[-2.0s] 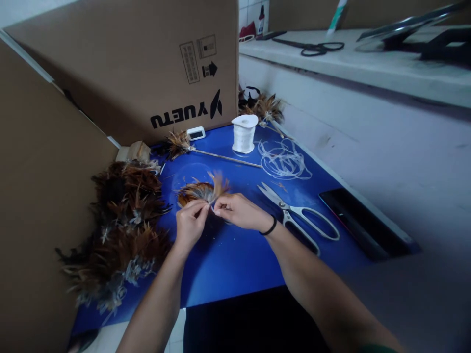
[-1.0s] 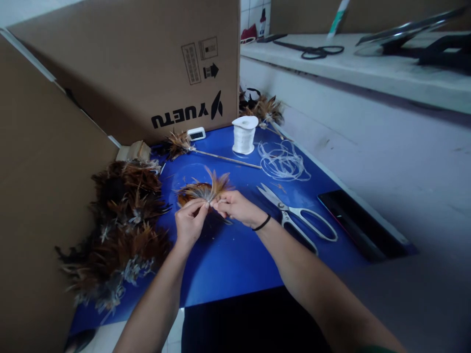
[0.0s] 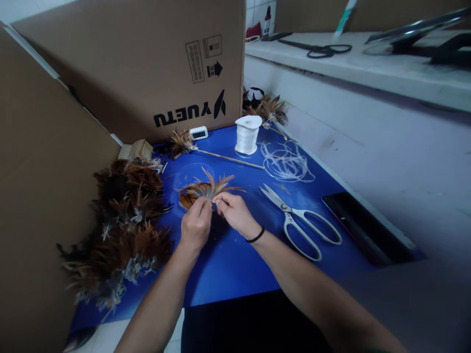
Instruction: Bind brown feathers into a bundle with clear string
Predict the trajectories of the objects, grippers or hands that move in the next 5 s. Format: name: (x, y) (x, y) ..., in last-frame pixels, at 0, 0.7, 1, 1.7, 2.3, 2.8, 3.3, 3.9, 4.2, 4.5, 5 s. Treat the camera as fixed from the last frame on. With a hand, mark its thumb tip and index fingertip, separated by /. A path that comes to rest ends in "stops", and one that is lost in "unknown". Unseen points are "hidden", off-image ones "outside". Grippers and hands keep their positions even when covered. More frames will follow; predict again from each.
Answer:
small brown feather bundle: (216, 187) (214, 185) (214, 186) (215, 187) (215, 188) (215, 188) (214, 188) (213, 190) (217, 192) (221, 193) (224, 195)
left hand: (210, 208)/(213, 203) (210, 208)/(214, 201) (211, 209)/(215, 200) (206, 210)/(213, 201) (210, 207)/(212, 205) (210, 205)/(210, 206) (212, 207)/(213, 206) (215, 211)/(218, 211) (215, 210)/(216, 210) (218, 209)/(209, 207) (220, 209)/(208, 203)
right hand: (217, 201)/(211, 204) (212, 198)/(212, 204) (213, 199)/(214, 203) (217, 200)/(218, 204) (217, 200)/(219, 204) (215, 203)/(219, 206) (214, 204)/(222, 207) (220, 210)/(220, 210) (219, 207)/(222, 211) (222, 209)/(221, 211) (227, 209)/(221, 211)

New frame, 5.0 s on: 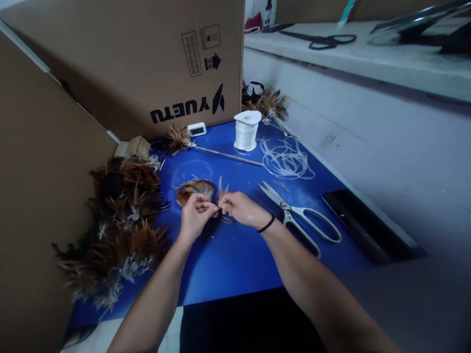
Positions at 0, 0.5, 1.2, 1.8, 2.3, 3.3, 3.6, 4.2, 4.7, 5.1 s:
small brown feather bundle: (222, 193) (223, 194) (223, 194) (223, 206) (222, 207) (224, 212) (223, 210) (223, 203) (221, 205) (220, 208)
left hand: (218, 207)/(206, 201) (220, 209)/(207, 202) (221, 212)/(209, 204) (220, 211)/(217, 208) (223, 214)/(217, 212) (220, 211)/(217, 211) (218, 209)/(214, 208) (217, 208)/(213, 208) (217, 210)/(211, 209) (216, 209)/(209, 207)

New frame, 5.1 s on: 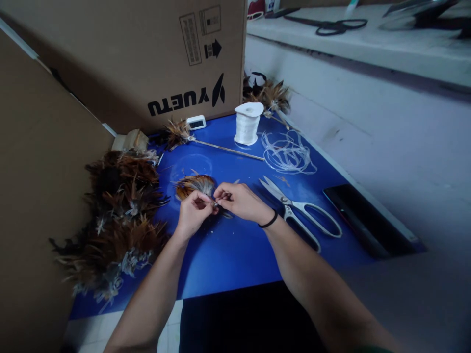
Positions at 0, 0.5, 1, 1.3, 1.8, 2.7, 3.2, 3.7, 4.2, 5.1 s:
small brown feather bundle: (220, 203) (221, 207) (221, 209) (220, 209) (220, 207) (221, 207) (221, 208) (220, 209) (220, 210) (203, 188)
left hand: (216, 204)/(208, 202) (216, 205)/(209, 200) (215, 206)/(209, 199) (213, 204)/(207, 199) (214, 203)/(204, 199) (209, 198)/(198, 197) (208, 197)/(197, 197) (208, 197)/(201, 191) (207, 196)/(194, 186) (207, 199)/(207, 196)
right hand: (222, 201)/(215, 200) (220, 203)/(217, 199) (218, 204)/(221, 192) (219, 201)/(222, 190) (219, 201)/(221, 189) (223, 200)/(223, 190) (221, 199)/(218, 191) (219, 197)/(214, 200) (219, 195)/(214, 199) (215, 196)/(209, 192)

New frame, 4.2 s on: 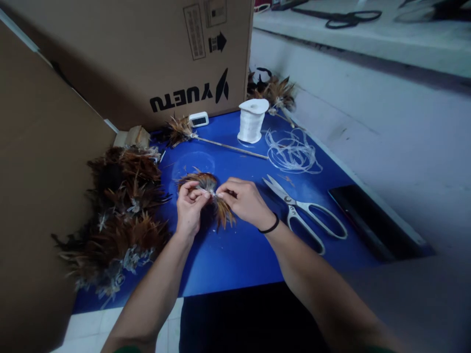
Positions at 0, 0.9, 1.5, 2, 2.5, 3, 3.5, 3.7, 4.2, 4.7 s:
small brown feather bundle: (222, 209) (206, 186) (203, 181) (193, 182) (196, 178) (201, 174) (201, 177) (200, 178) (201, 183) (207, 186)
white-handled scissors: (300, 207) (300, 207) (300, 207) (300, 207) (300, 207) (299, 209) (296, 209) (302, 224) (273, 277) (263, 273)
short piece of clear string: (213, 194) (217, 192) (225, 183) (217, 190) (213, 188) (219, 195) (224, 196) (228, 198) (237, 201) (243, 211)
left hand: (210, 194)/(197, 184) (210, 197)/(210, 194) (206, 194)/(203, 188) (204, 192)/(204, 191) (204, 191)/(203, 188) (206, 192)/(206, 188) (209, 194)/(208, 191) (210, 195)/(212, 193) (216, 203)/(213, 204) (221, 209)/(219, 211)
right hand: (222, 193)/(217, 198) (218, 194)/(212, 190) (222, 181)/(224, 180) (212, 194)/(215, 191) (218, 188)/(216, 186) (293, 215)/(292, 210) (305, 222)/(305, 211) (304, 242)/(314, 216) (268, 299)/(259, 268) (251, 280)/(252, 267)

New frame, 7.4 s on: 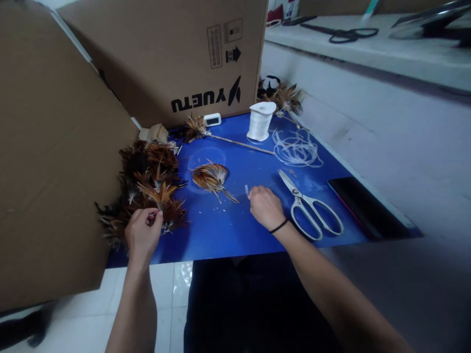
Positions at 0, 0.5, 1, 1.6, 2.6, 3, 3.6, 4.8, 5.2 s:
small brown feather bundle: (162, 202) (165, 212) stops
short piece of clear string: (247, 190) (265, 248) (317, 174) stops
bunch of loose brown feathers: (210, 177) (210, 177) (210, 177) (210, 177) (209, 172) (201, 173) stops
single brown feather: hidden hidden hidden hidden hidden hidden (217, 185) (233, 167) (235, 160)
single dark brown feather: (231, 197) (231, 197) (231, 197) (231, 197) (231, 197) (231, 197) (231, 197) (231, 185) (224, 173)
left hand: (159, 212)/(158, 212) (158, 231)/(157, 230) (164, 225)/(159, 219) (238, 219)/(230, 198) (219, 183)/(219, 173) (211, 184)/(215, 170) (197, 172)/(197, 168) (217, 182)/(221, 183) (219, 176)/(217, 177)
right hand: (255, 196)/(252, 198) (278, 251)/(282, 262) (325, 180)/(321, 183) unknown

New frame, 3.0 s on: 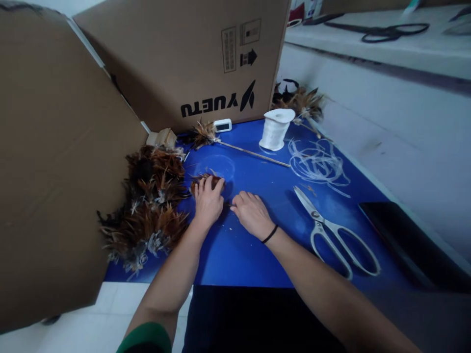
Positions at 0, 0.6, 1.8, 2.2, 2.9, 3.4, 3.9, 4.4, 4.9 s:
single brown feather: hidden (224, 199) (242, 180) (246, 173) (236, 183) (235, 187) (241, 186) (241, 181) (204, 167)
single dark brown feather: (237, 212) (237, 212) (239, 202) (232, 189) (233, 194) (233, 193) (238, 191) (239, 185) (198, 167)
left hand: (217, 196)/(222, 181) (203, 183)/(203, 179) (224, 194)/(228, 196) (227, 190)/(224, 190) (232, 193)/(228, 192) (235, 195)/(230, 193) (236, 196)/(231, 195) (238, 197)/(240, 201) (208, 181)/(209, 183)
right hand: (233, 207)/(235, 205) (238, 198)/(237, 200) (248, 185)/(249, 188) (246, 187)/(247, 186) (235, 194)/(236, 195) (235, 195)/(238, 193) (235, 194)/(236, 196) (237, 193)/(239, 196) (234, 196)/(233, 194)

